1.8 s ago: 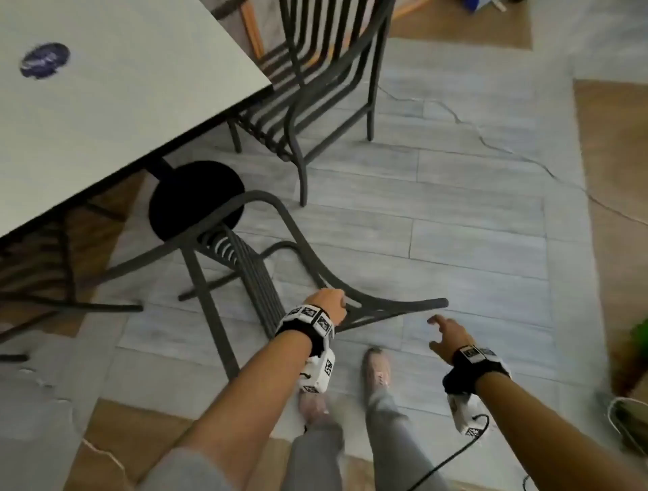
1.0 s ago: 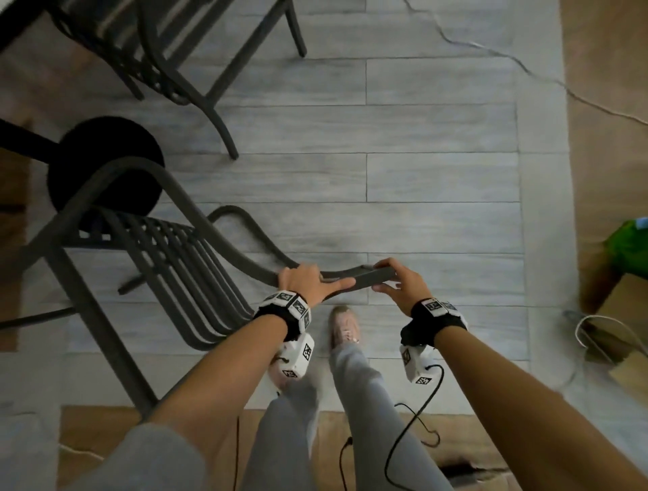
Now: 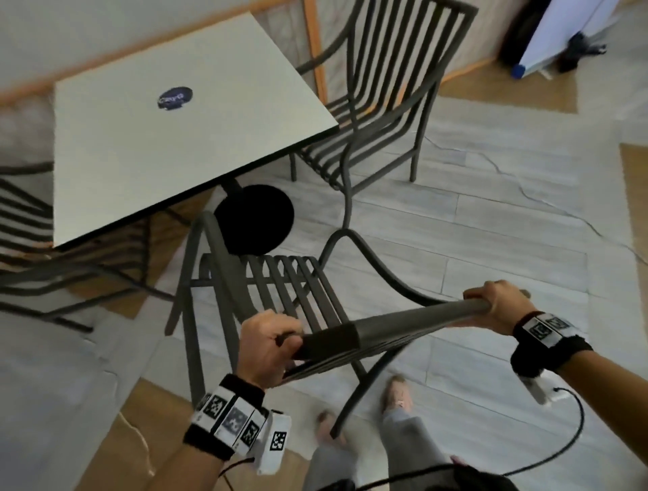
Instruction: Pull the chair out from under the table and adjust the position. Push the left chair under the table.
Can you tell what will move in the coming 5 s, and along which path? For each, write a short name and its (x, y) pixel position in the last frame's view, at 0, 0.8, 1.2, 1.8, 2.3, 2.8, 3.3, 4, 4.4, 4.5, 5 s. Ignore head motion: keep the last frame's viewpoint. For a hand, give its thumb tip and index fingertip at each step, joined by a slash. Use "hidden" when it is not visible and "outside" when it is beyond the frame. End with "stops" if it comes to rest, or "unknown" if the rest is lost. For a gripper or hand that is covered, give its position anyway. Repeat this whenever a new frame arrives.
dark metal slatted armchair: (299, 314) (266, 329) (275, 366) (279, 357) (258, 311) (244, 274) (239, 262) (252, 273) stops
dark metal slatted armchair: (51, 258) (51, 258) (51, 258) (51, 258) (51, 258) (51, 258) (51, 258) (51, 258) (51, 258) (51, 258) (10, 247)
left hand: (294, 332)/(294, 351) (165, 387)/(174, 363) (166, 464)/(175, 428) (164, 446)/(161, 403) (124, 392)/(140, 372) (128, 372)/(140, 350) (119, 346)/(125, 334) (24, 348)/(28, 331) outside outside outside
right hand: (457, 326)/(472, 317) (357, 366)/(355, 351) (313, 396)/(312, 390) (293, 403)/(301, 402) (282, 352)/(268, 340) (256, 293)/(255, 290) (233, 291)/(247, 282) outside outside outside (46, 277)/(40, 266)

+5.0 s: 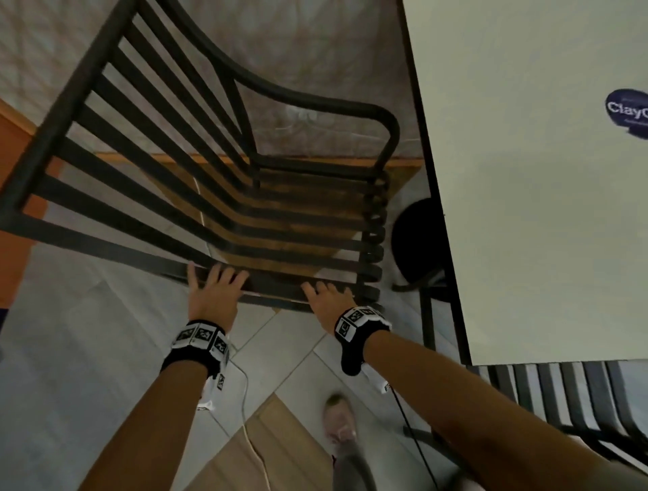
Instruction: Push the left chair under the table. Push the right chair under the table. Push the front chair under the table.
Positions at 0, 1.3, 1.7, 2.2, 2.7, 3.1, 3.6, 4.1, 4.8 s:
dark metal slatted armchair: (238, 208) (301, 206) (472, 324) stops
left hand: (229, 305)/(244, 279) (357, 331)/(366, 315) outside outside outside outside outside outside outside
right hand: (322, 313)/(307, 284) (410, 393)/(393, 367) outside outside outside outside outside outside outside

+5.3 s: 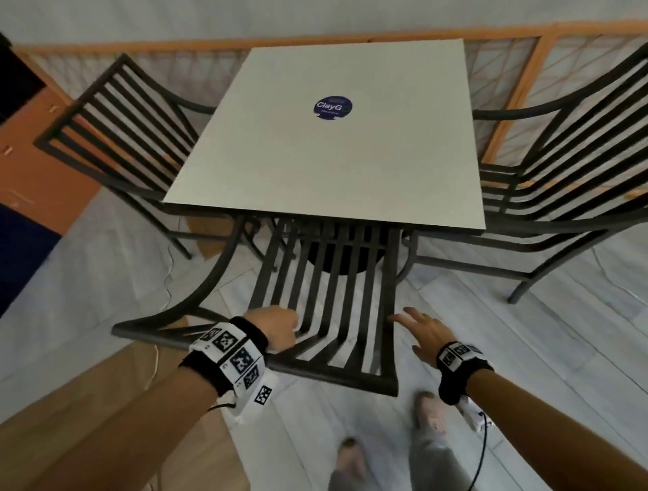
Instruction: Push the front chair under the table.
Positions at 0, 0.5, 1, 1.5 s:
dark metal slatted armchair: (309, 309) (317, 300) stops
left hand: (289, 334)/(295, 329) (268, 352)/(272, 343) (269, 356)/(277, 352) (272, 355)/(276, 346)
right hand: (419, 343)/(391, 314) (382, 334)/(380, 310) (383, 337)/(386, 314) (405, 348)/(384, 331)

